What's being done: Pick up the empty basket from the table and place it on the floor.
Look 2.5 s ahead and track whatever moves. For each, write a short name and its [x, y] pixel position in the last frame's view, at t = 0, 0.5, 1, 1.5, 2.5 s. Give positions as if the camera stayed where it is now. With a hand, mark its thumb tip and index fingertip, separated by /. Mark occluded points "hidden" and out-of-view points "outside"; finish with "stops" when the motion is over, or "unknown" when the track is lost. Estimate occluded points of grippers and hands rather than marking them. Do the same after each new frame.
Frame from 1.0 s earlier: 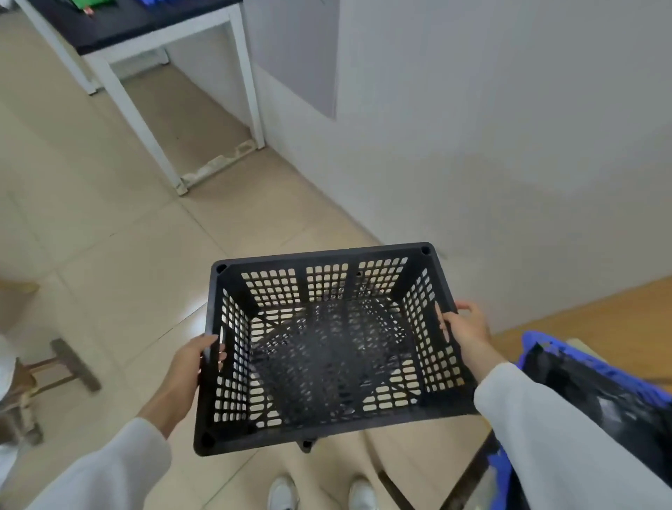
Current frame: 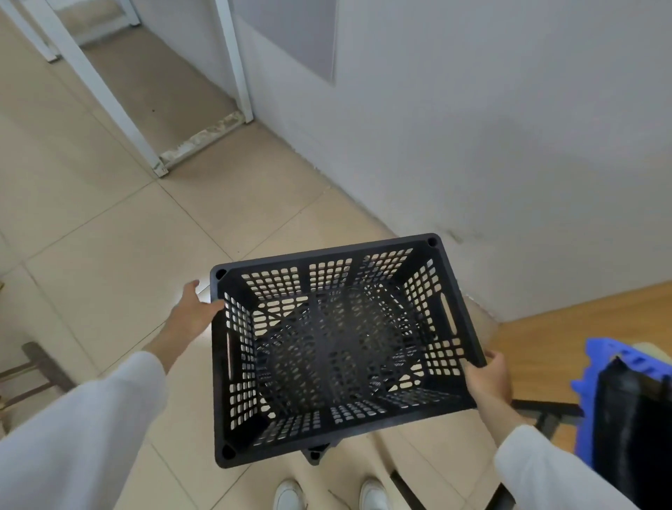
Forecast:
black perforated plastic basket: [340, 347] [333, 347] [330, 359] [339, 361] [338, 365]
left hand: [221, 301]/[198, 283] [209, 327]/[201, 315] [209, 384]/[197, 374] [223, 395]/[210, 386] [223, 390]/[208, 384]
right hand: [462, 364]/[483, 353] [471, 360]/[468, 349] [467, 324]/[470, 311] [473, 318]/[471, 307] [463, 314]/[476, 300]

